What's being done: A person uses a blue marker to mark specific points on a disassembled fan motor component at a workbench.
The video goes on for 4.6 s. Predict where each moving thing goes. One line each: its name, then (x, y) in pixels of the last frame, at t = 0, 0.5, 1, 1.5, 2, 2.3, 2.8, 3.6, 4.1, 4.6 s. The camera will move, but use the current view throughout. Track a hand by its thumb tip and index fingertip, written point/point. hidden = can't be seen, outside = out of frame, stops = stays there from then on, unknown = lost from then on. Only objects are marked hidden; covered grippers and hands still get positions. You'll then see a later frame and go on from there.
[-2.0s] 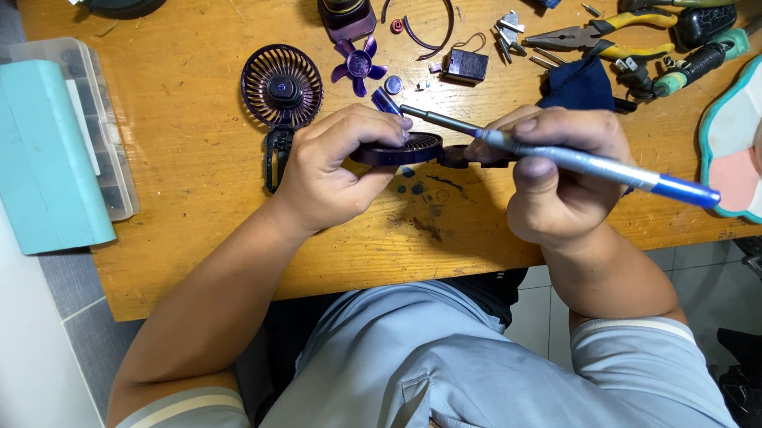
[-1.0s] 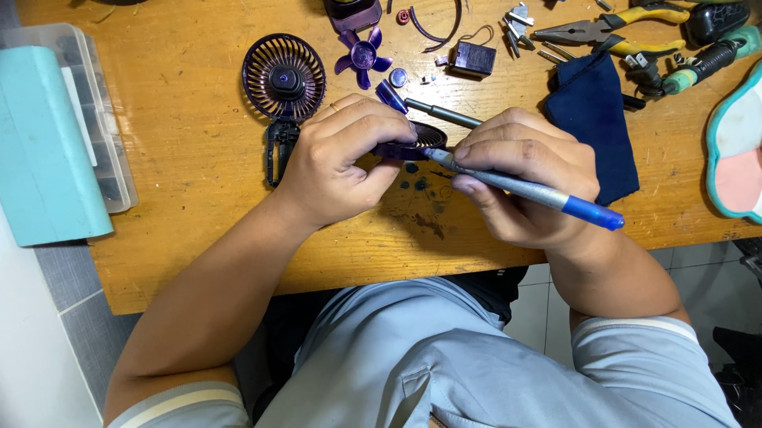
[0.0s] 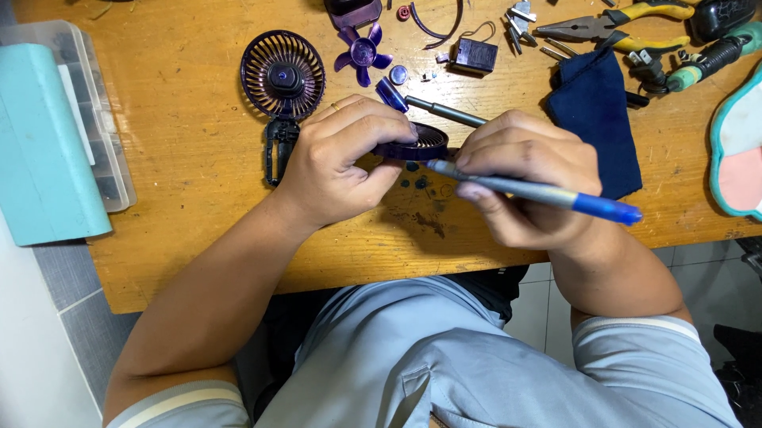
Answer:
right hand: (456, 181)/(462, 171) (461, 174)/(466, 156) (456, 181)/(460, 169) (462, 174)/(465, 156) (452, 181)/(455, 169) (452, 177)/(458, 164) (463, 175)/(466, 160) stops

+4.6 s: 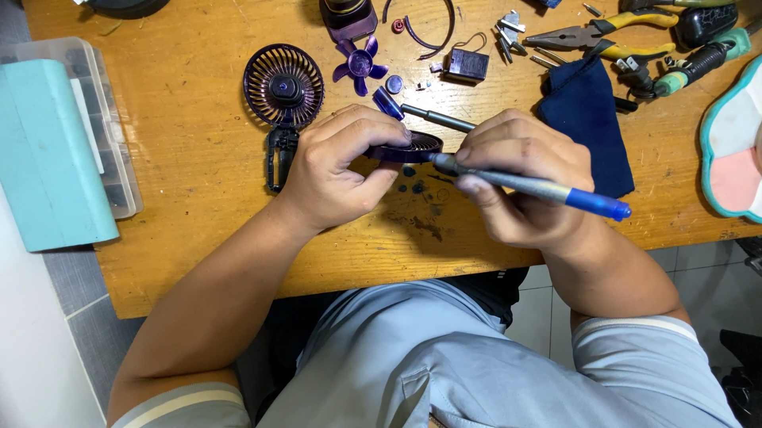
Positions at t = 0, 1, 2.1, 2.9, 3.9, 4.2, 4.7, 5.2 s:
blue and silver marker: (529, 185) (521, 193) (549, 176) (627, 163) (622, 174) (599, 183) (559, 216) (553, 214)
purple fan front housing with grille and handle: (416, 150) (416, 151) (419, 148) (417, 163) (400, 176) (401, 174) (408, 183) (407, 180)
left hand: (390, 155)/(405, 142) (386, 152)/(404, 141) (392, 150)/(401, 140) (397, 161)/(389, 152) (406, 192)/(375, 159) (406, 182)/(380, 159) (415, 184)/(390, 165) (412, 186)/(390, 163)
right hand: (460, 174)/(460, 165) (452, 186)/(452, 176) (482, 161)/(482, 151) (605, 157)/(595, 132) (594, 169)/(588, 144) (556, 178)/(558, 155) (495, 216)/(494, 195) (489, 210)/(485, 195)

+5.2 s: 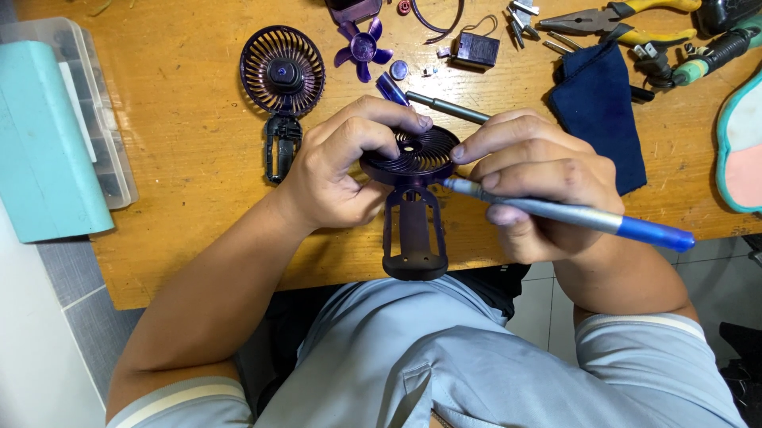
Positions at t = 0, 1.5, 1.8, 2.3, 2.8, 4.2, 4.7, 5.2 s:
blue and silver marker: (566, 212) (561, 206) (556, 207) (557, 208) (551, 205) (558, 205) (552, 209) (557, 202)
left hand: (416, 179)/(393, 155) (419, 171)/(392, 153) (417, 164)/(392, 153) (411, 160)/(391, 152) (399, 159)/(393, 150) (396, 154)/(395, 149) (388, 156)/(394, 151) (394, 152)/(395, 149)
right hand: (497, 207)/(493, 191) (492, 200)/(491, 179) (488, 201)/(486, 185) (491, 201)/(490, 180) (487, 200)/(485, 184) (490, 199)/(489, 178) stops

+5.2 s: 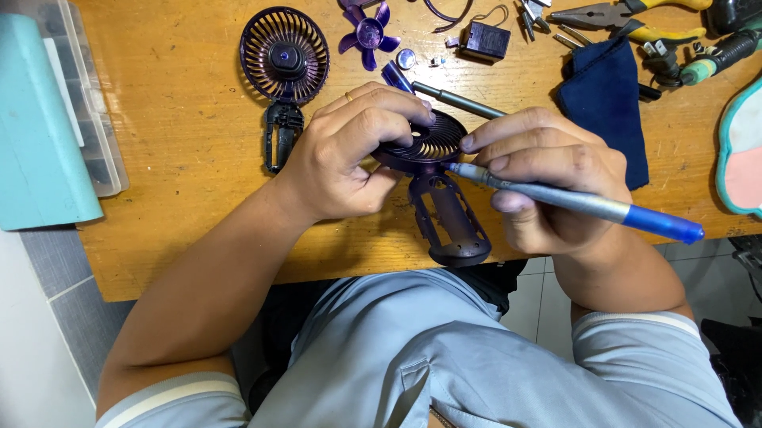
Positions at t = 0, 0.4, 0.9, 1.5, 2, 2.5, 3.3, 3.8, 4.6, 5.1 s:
blue and silver marker: (574, 201) (572, 204) (569, 204) (571, 190) (569, 190) (572, 193) (598, 182) (579, 201) (570, 205) (578, 198)
right hand: (502, 193)/(499, 171) (499, 193)/(500, 171) (496, 194)/(496, 173) (507, 184)/(502, 163) (505, 183)/(499, 165) (500, 187)/(496, 168) (531, 183)/(518, 160) (504, 200)/(500, 175) (490, 198)/(493, 177) (503, 195)/(499, 173)

